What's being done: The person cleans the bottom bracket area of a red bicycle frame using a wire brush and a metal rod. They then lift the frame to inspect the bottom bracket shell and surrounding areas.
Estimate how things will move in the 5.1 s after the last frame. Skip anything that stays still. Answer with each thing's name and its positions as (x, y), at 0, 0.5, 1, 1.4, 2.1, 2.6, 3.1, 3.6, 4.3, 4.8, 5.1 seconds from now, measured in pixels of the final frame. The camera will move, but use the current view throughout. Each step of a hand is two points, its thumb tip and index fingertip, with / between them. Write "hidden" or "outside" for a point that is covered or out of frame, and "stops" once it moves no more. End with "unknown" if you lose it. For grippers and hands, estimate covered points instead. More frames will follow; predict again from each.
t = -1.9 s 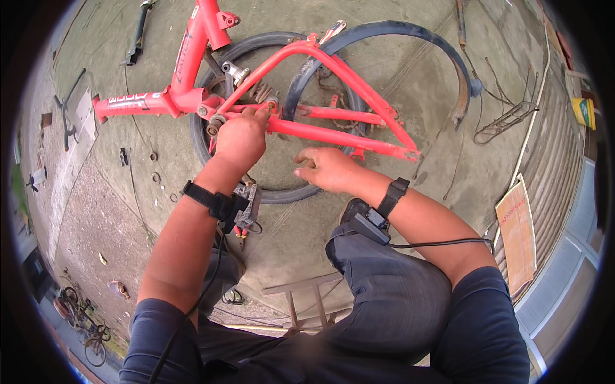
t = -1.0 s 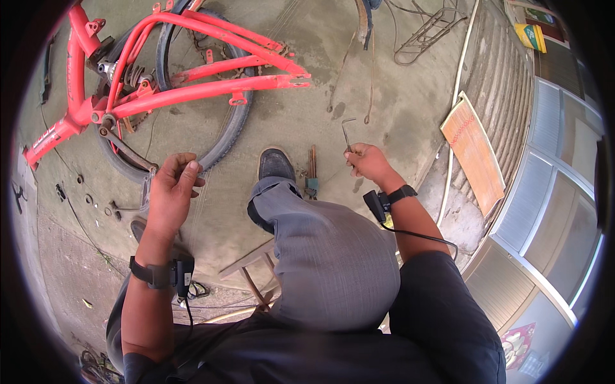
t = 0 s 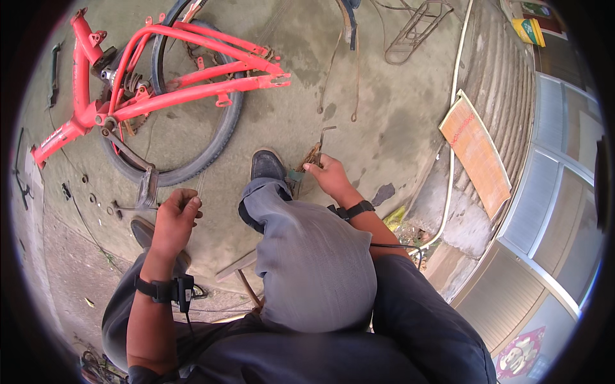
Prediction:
dark L-shaped hex key: (321, 141) (239, 57) hidden (44, 252) (54, 207) (116, 303) (81, 310) (64, 297) (71, 316) (88, 315) (99, 310)
hex key set in green holder: (302, 171) (212, 134) (91, 308) (105, 330) (83, 311) (84, 306) (131, 367) (84, 231) (71, 215) (66, 197) (59, 216)
left hand: (197, 199)/(197, 197) (184, 192)/(178, 174) (94, 300)/(91, 274) (99, 318)/(107, 293) (149, 344)/(85, 280) (86, 333)/(70, 279) (64, 299)/(74, 278) (61, 305)/(57, 290) (71, 329)/(64, 313) (104, 338)/(87, 312) (122, 342)/(102, 308)
right hand: (304, 167)/(308, 164) (215, 119)/(218, 106) (60, 295)/(62, 256) (54, 273)/(75, 277) (44, 198)/(59, 226) (27, 185)/(45, 247) (85, 325)/(117, 341) (70, 116)/(63, 163) (71, 85)/(53, 140) (87, 47)/(54, 108) (62, 56)/(41, 125)

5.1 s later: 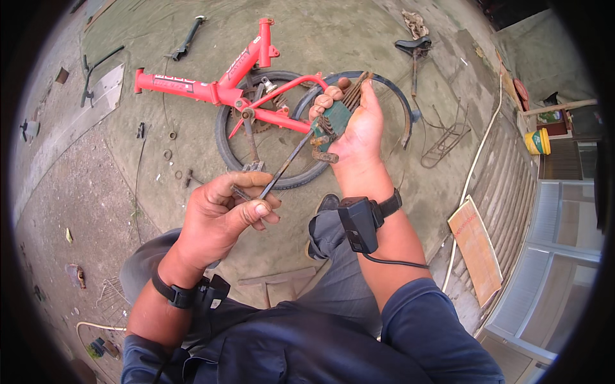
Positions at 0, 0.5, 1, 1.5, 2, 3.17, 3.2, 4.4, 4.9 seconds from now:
dark L-shaped hex key: (282, 171) (280, 166) (277, 169) (267, 162) hidden hidden hidden hidden hidden
hex key set in green holder: (338, 115) (329, 117) (305, 131) (298, 136) (294, 143) (302, 137) (302, 136) (293, 148) (303, 140)
left hand: (264, 207)/(267, 178) (271, 196)/(262, 195) (264, 183)/(260, 190) (267, 172)/(267, 160) (256, 167)/(260, 149) (264, 166)/(256, 141) (262, 165)/(256, 142) (292, 183)/(270, 190) (290, 195)/(271, 201)
right hand: (368, 79)/(344, 84) (363, 77)/(338, 83) (338, 83)/(305, 90) (332, 87)/(299, 95) (330, 91)/(296, 100) (340, 88)/(307, 96) (340, 88)/(306, 98) (340, 78)/(289, 102) (347, 76)/(305, 95)

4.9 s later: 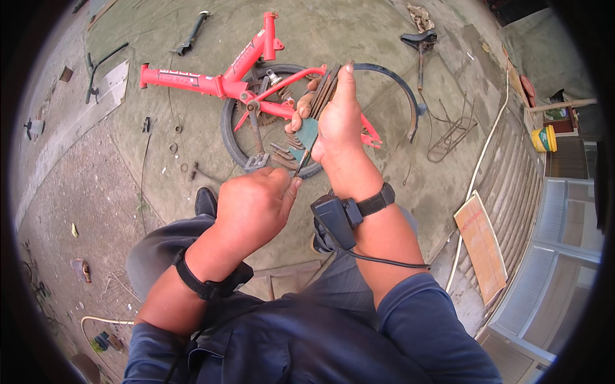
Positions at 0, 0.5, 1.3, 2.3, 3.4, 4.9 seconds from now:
hex key set in green holder: (307, 130) (394, 100) hidden (364, 217) stops
dark L-shaped hex key: (304, 161) (291, 183) (280, 174) (290, 129) (305, 115) (308, 115)
left hand: (294, 185)/(276, 191) (281, 222)/(264, 224) (264, 181)/(254, 180) (289, 121)/(287, 126) (294, 110)/(296, 116) (215, 191)/(217, 199)
right hand: (352, 66)/(310, 86) (439, 62)/(403, 66) (357, 208)/(357, 204) (297, 142)/(301, 143) (320, 117)/(321, 117) (325, 115)/(326, 115)

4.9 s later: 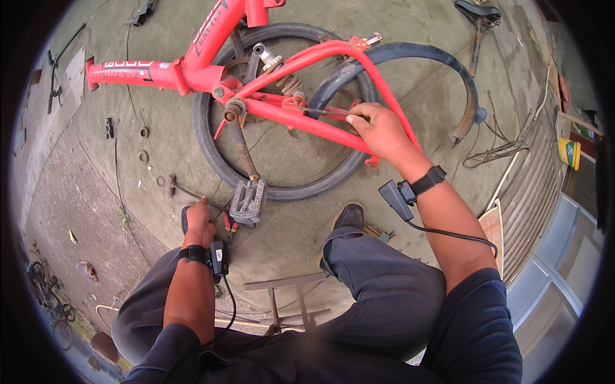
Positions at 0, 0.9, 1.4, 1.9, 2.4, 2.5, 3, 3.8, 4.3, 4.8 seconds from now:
dark L-shaped hex key: (324, 112) (323, 113) (323, 113) (317, 111) (318, 109) (318, 109) (320, 116) (318, 105) (315, 99) (316, 99)
hammer with thin metal handle: (193, 195) (197, 189) (190, 192) (154, 161) (347, 165) (363, 163) (363, 163) (256, 179) (240, 186) (233, 190)
left hand: (204, 195)/(208, 200) (214, 193)/(218, 191) (204, 192)/(208, 193) (159, 179)/(164, 183) (248, 194)/(250, 161) (258, 189)/(263, 156) (257, 184)/(264, 152) (207, 215)/(205, 185) (207, 221)/(202, 194) (206, 223)/(199, 196)
right hand: (350, 117)/(352, 114) (350, 123)/(349, 118) (352, 122)/(347, 119) (344, 117)/(341, 114) (340, 116)/(337, 113) (339, 115)/(335, 113) (335, 121)/(334, 118) (338, 110)/(341, 107) (338, 104)/(339, 101) (340, 106)/(340, 100)

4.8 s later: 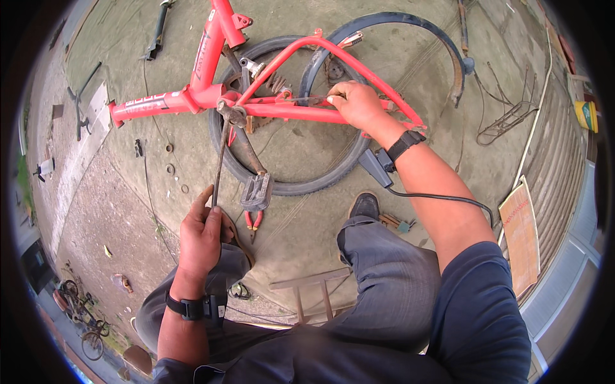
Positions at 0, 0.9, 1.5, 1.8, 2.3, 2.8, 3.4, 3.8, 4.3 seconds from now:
dark L-shaped hex key: (308, 98) (309, 88) (274, 84) (277, 83) (277, 78) (277, 69) (282, 68) (275, 66) (269, 70)
hammer with thin metal handle: (221, 163) (218, 164) (211, 171) stops
left hand: (217, 210)/(213, 189) (216, 213)/(213, 192) (212, 216)/(208, 196) (209, 219)/(206, 198) stops
right hand: (330, 99)/(331, 95) (328, 86)/(327, 86) (264, 70)/(268, 65) (271, 71)/(275, 63) (271, 67)/(275, 62) (283, 88)/(284, 79) (288, 91)/(293, 86) (284, 90)/(291, 84) (281, 96)/(287, 88)

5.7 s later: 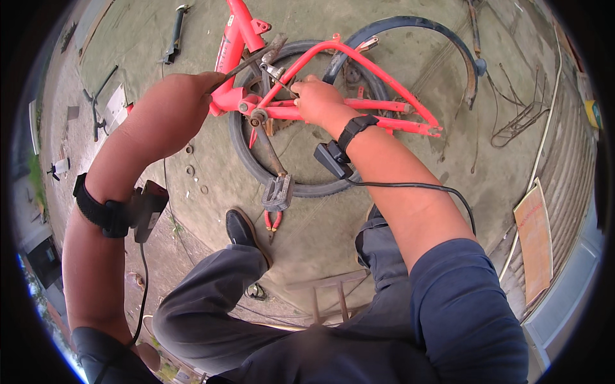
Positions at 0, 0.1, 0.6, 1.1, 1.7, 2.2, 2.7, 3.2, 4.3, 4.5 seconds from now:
dark L-shaped hex key: (280, 83) (280, 83) (280, 87) (280, 87) (280, 88) (280, 91) (280, 88) (279, 95) (279, 88) (279, 84)
hammer with thin metal handle: (237, 69) (237, 48) (234, 79) (234, 16) (236, 19) (230, 84) (208, 6) (227, 88) (226, 29) (215, 128)
left hand: (205, 91)/(223, 71) (206, 74)/(226, 48) (205, 93)/(219, 74) (201, 73)/(217, 40) (199, 70)/(215, 37) (200, 112)/(218, 91) (184, 58)/(197, 30) (197, 117)/(215, 95) (186, 97)/(199, 70) (191, 133)/(208, 111)

